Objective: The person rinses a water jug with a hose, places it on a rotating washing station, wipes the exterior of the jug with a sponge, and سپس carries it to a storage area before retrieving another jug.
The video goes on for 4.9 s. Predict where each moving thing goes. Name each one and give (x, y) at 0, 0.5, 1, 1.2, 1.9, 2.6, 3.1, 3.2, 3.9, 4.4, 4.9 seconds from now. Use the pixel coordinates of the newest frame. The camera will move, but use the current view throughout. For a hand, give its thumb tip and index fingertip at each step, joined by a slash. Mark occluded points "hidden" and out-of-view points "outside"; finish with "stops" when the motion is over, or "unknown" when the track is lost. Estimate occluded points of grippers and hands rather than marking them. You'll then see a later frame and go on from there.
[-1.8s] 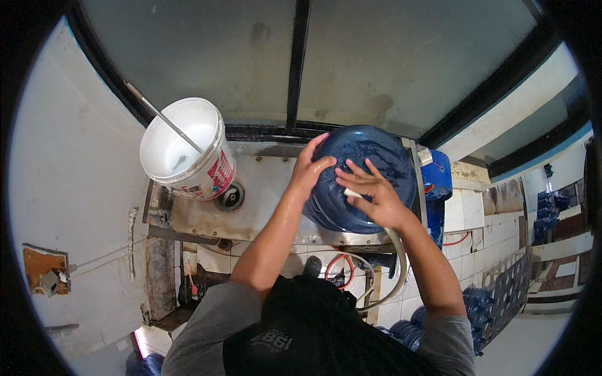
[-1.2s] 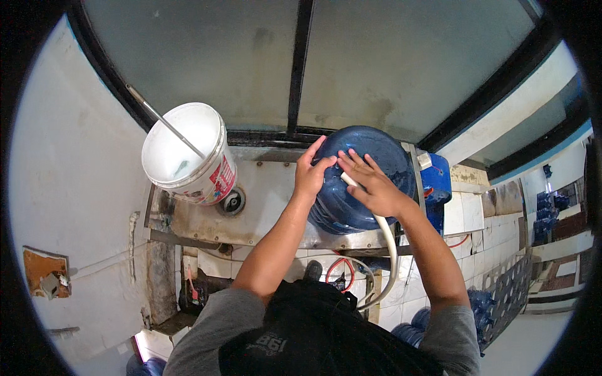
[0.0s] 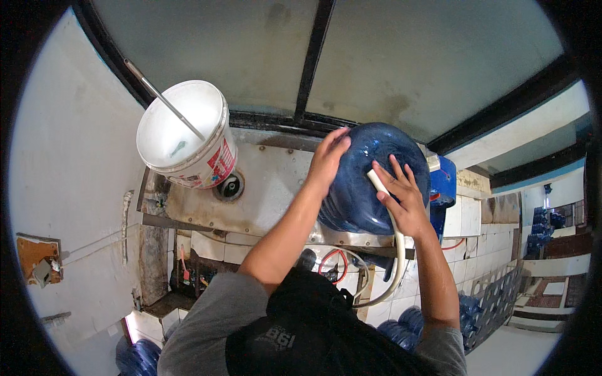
white hose: (400, 243) (398, 244) (397, 246) (395, 244) (388, 239) (391, 243) (388, 240) (388, 238) (393, 237) stops
left hand: (345, 142)/(346, 133) (322, 158)/(330, 150) (331, 142)/(342, 142) (327, 179)/(328, 162) (324, 187)/(321, 172) (328, 155)/(336, 152) (320, 181)/(318, 170) (323, 164)/(329, 161) (317, 174)/(323, 167) (308, 188)/(314, 182) (324, 166)/(335, 169)

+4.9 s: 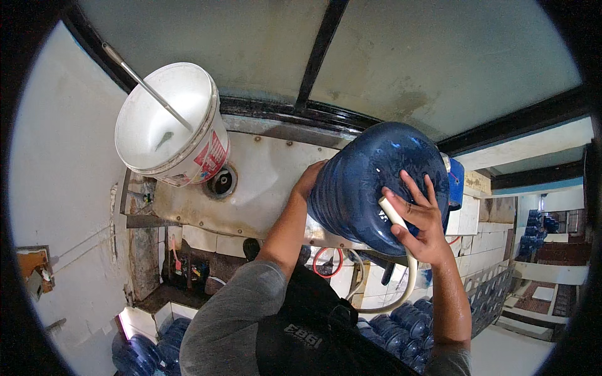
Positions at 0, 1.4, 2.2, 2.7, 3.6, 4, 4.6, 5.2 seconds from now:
white hose: (412, 262) (410, 255) (399, 260) (386, 268) (400, 244) (408, 245) (421, 257) (422, 256)
left hand: (325, 161)/(337, 163) (321, 180)/(324, 169) (325, 148)/(339, 145) (361, 141)/(364, 126) (361, 152)/(362, 128) (365, 133)/(360, 122) (362, 150)/(365, 134) (366, 138)/(376, 142)
right hand: (392, 228)/(385, 196) (386, 209)/(382, 180) (377, 210)/(375, 179) (365, 215)/(362, 183) (384, 175)/(384, 148) (382, 200)/(378, 161) (387, 202)/(379, 170) (396, 196)/(392, 164)

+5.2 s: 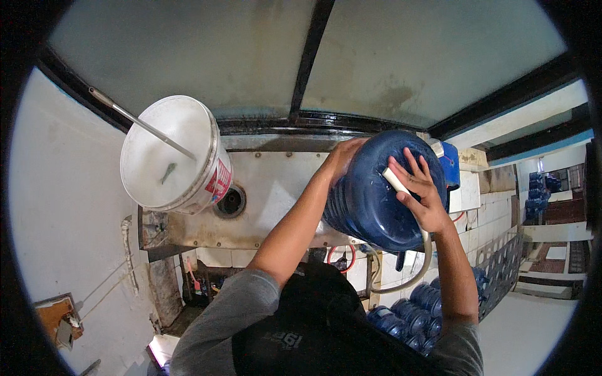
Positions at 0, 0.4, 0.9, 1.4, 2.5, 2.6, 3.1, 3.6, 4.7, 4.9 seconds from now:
left hand: (362, 142)/(371, 144) (344, 175)/(344, 163) (345, 175)/(343, 163) (334, 189)/(331, 173) (331, 194)/(325, 181) (326, 194)/(320, 184) (318, 182)/(322, 176) (329, 173)/(335, 166) (338, 144)/(351, 145) (341, 183)/(341, 164)

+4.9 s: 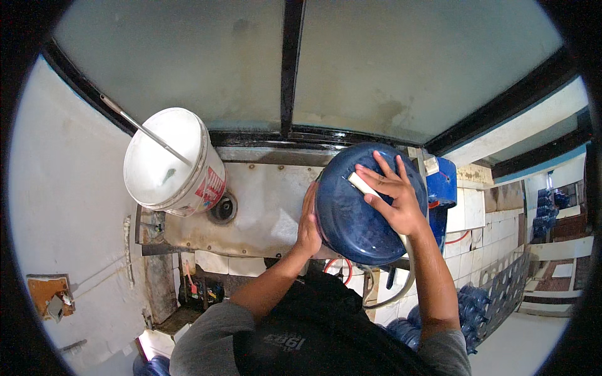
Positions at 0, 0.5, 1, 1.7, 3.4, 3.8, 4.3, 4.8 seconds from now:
white hose: (410, 252) (405, 251) (400, 248) (398, 256) (389, 259) stops
left hand: (319, 195)/(323, 176) (330, 188)/(319, 168) (333, 196)/(343, 149) (335, 173)/(347, 154) (319, 204)/(318, 188) (314, 199)/(316, 189) (309, 196)/(327, 197) (316, 180)/(331, 186)
right hand: (367, 197)/(358, 173) (363, 194)/(354, 168) (370, 182)/(369, 155) (368, 196)/(364, 166) (355, 211)/(343, 184) (355, 211)/(343, 184) (357, 212)/(346, 182) (361, 219)/(346, 190)

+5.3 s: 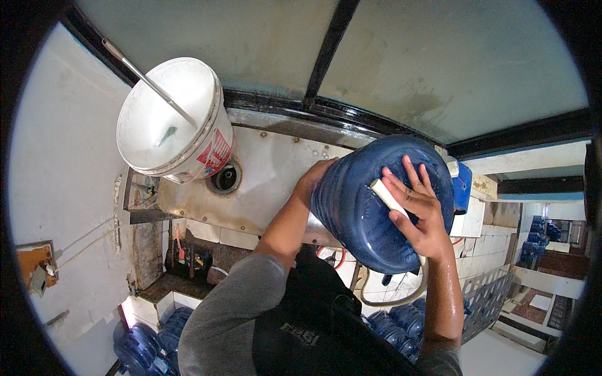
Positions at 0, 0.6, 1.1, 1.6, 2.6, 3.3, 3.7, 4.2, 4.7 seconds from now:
blue water jug: (382, 203) (382, 205) (387, 200) (387, 200) (399, 209) (393, 214) (391, 205) (385, 201) (386, 206)
white hose: (423, 266) (424, 262) (426, 257) (420, 258) (419, 264) (421, 265) (420, 275) (416, 274) (413, 280)
left hand: (341, 163)/(352, 168) (336, 166)/(346, 167) (332, 168)/(344, 164) (332, 182)/(336, 166) (359, 186)/(358, 155) (365, 186)/(371, 149) (380, 144)/(391, 130) (358, 146)/(369, 152) (357, 160)/(365, 157)
right hand: (392, 214)/(384, 180) (388, 214)/(378, 183) (394, 205)/(386, 172) (392, 201)/(384, 167) (394, 204)/(392, 171) (409, 186)/(413, 156) (391, 209)/(386, 179) (391, 204)/(387, 172) (385, 215)/(382, 183)

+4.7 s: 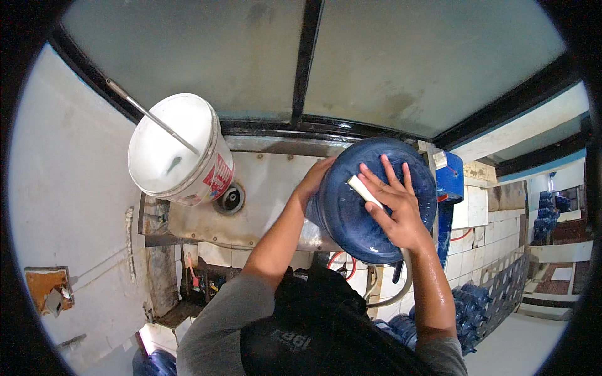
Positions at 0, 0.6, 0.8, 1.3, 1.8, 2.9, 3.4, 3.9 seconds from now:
white hose: (407, 258) (408, 255) (411, 255) (406, 251) (404, 255) (415, 241) (412, 241) (415, 245)
left hand: (342, 164)/(350, 161) (333, 164)/(346, 162) (337, 166)/(351, 168) (330, 170)/(341, 168) (326, 190)/(324, 174) (313, 190)/(320, 184) (320, 197)/(322, 184) (359, 199)/(332, 172)
right hand: (370, 205)/(361, 176) (374, 206)/(364, 178) (380, 202)/(371, 176) (370, 197)/(360, 171) (370, 200)/(362, 173) (377, 191)/(368, 165) (376, 183)/(368, 159) (376, 187)/(368, 160)

